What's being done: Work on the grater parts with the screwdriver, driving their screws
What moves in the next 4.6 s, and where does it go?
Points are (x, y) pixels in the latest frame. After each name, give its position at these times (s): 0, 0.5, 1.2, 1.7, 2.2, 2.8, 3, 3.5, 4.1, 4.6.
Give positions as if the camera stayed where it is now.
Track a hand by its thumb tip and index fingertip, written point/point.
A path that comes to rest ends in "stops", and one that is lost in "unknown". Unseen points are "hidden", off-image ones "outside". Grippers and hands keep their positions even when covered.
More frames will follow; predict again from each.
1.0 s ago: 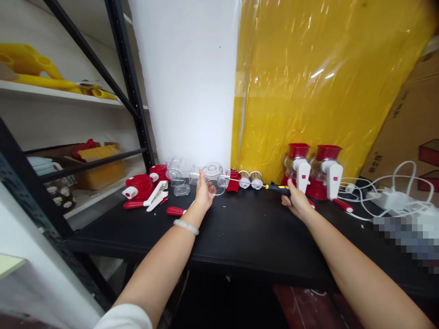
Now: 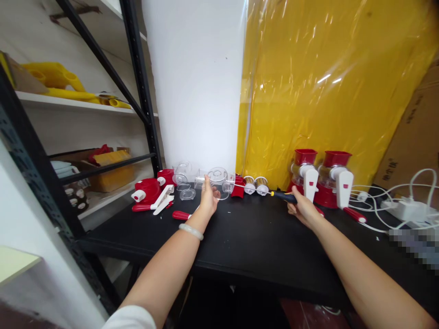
right hand: (291, 187)/(289, 195) (293, 186)/(288, 195) (289, 184)/(290, 190) (293, 186)/(295, 193) (290, 191)/(292, 192) (293, 187)/(288, 194) (292, 189)/(292, 194) (298, 185)/(293, 195) (297, 186)/(293, 197) (301, 186)/(294, 197)

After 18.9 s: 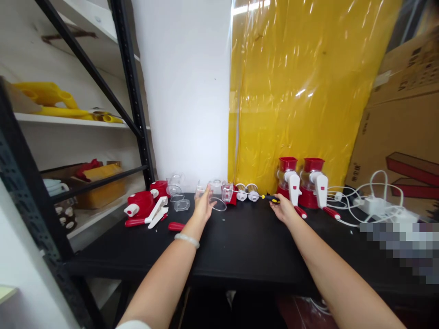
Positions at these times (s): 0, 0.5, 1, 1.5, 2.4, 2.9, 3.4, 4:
black and yellow screwdriver: (262, 196) (255, 194) (259, 205) (258, 206) (258, 208) (256, 211) (258, 210) (259, 210)
right hand: (277, 189)/(274, 190) (269, 200)/(266, 191) (266, 209)/(267, 208) (266, 214)/(265, 208) (264, 216)/(268, 209) (264, 217)/(263, 215) (265, 211)/(263, 208) (263, 216)/(266, 214)

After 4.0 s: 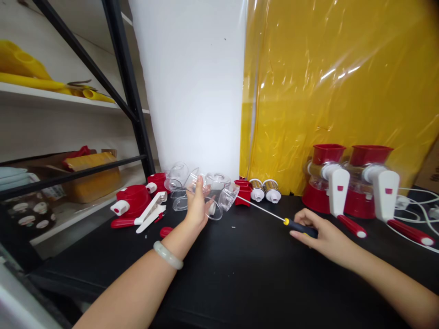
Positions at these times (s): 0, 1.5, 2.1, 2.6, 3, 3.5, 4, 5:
black and yellow screwdriver: (284, 221) (286, 226) (287, 229) (287, 222) (287, 225) (290, 228) (288, 223) (289, 222)
right hand: (291, 230)/(294, 227) (291, 234)/(293, 235) (289, 240)/(294, 232) (292, 236)/(294, 231) (294, 237)/(293, 236) (292, 238)/(295, 231) (293, 238)/(295, 235) (292, 233)/(302, 236)

